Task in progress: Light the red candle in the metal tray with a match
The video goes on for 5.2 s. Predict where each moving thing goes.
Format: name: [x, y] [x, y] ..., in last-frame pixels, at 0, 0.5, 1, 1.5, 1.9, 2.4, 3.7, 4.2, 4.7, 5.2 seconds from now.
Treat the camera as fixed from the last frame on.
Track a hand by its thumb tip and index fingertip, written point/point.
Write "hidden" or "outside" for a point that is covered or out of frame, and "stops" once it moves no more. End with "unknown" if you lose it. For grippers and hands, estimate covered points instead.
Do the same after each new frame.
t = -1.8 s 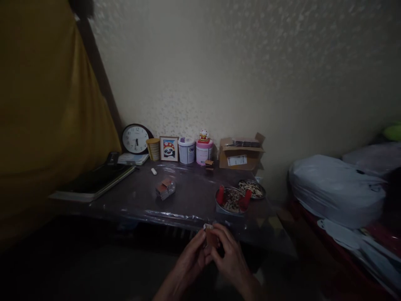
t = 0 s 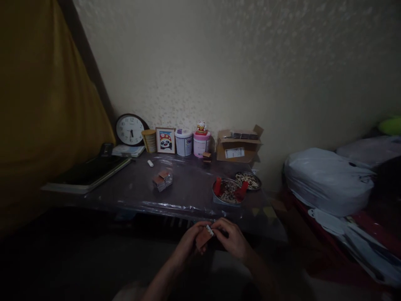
brown matchbox: [204, 237] [204, 235] [204, 236] [208, 237] [203, 233] [201, 228] [204, 218] [206, 219] [206, 218] [204, 215]
wooden match: hidden [212, 227] [213, 227] [213, 227] [211, 222] hidden hidden [215, 216] stops
left hand: [204, 228]/[210, 225] [203, 224]/[210, 222] [204, 223]/[209, 222] [209, 227]/[214, 228] [202, 221]/[206, 222] [197, 217]/[200, 220] [203, 220]/[204, 213] [205, 220]/[204, 215] [204, 220]/[205, 212] [202, 217]/[202, 214]
right hand: [215, 230]/[211, 230] [214, 228]/[215, 229] [216, 228]/[218, 231] [215, 228]/[214, 231] [215, 222]/[215, 223] [202, 236]/[201, 223] [217, 219]/[214, 217] [219, 217]/[216, 214] stops

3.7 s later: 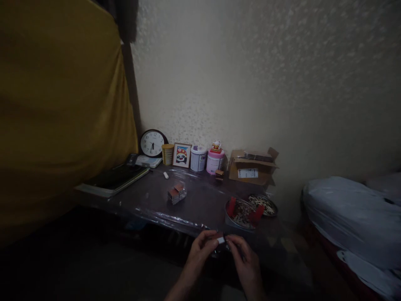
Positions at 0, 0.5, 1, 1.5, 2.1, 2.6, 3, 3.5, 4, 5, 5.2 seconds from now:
wooden match: hidden [228, 239] [227, 237] [228, 236] [236, 230] [245, 228] [245, 227] [245, 226] [244, 223] [240, 204] [240, 201]
left hand: [216, 241]/[216, 234] [218, 242]/[216, 236] [217, 242]/[217, 233] [215, 238]/[214, 235] [212, 236]/[213, 235] [211, 235]/[211, 233] [211, 235]/[212, 235] [211, 236]/[212, 235] [213, 235]/[213, 236] stops
right hand: [230, 242]/[226, 240] [232, 241]/[229, 238] [232, 241]/[229, 239] [235, 240]/[230, 239] [242, 234]/[238, 234] [252, 231]/[249, 231] unknown

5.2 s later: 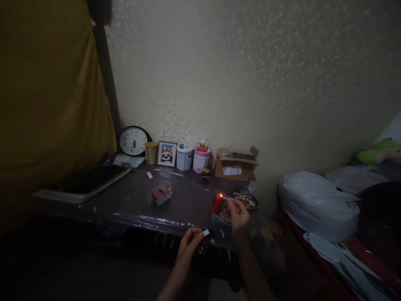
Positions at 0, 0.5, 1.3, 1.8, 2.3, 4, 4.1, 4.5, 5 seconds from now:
brown matchbox: [203, 233] [203, 233] [203, 234] [203, 234] [204, 233] [203, 235] [203, 236] [203, 237] [206, 246]
wooden match: [225, 197] [223, 196] [224, 196] [224, 197] [223, 197] [255, 205] [254, 201] hidden hidden
left hand: [202, 233]/[202, 235] [202, 233]/[202, 235] [202, 233]/[202, 235] [203, 233]/[203, 236] [203, 233]/[202, 235] [202, 234]/[202, 236] [202, 234]/[202, 237] [202, 236]/[202, 237] [208, 248]/[205, 243]
right hand: [230, 200]/[229, 200] [228, 199]/[227, 200] [228, 199]/[227, 199] [228, 199]/[227, 200] [227, 199]/[227, 199] [260, 205]/[259, 207] [257, 202]/[257, 203] [263, 209]/[261, 209] [212, 251]/[211, 244]

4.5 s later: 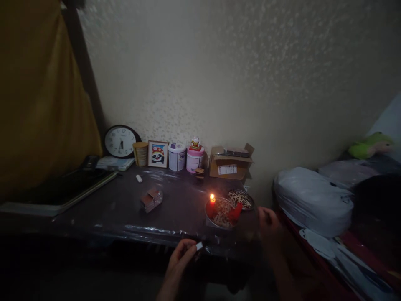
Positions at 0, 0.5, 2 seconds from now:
brown matchbox: [196, 247] [199, 257] [201, 258]
left hand: [195, 246]/[195, 247] [202, 260]/[198, 253] [196, 253]/[201, 252]
right hand: [259, 211]/[257, 211] [206, 262]/[205, 254] [204, 267]/[202, 255]

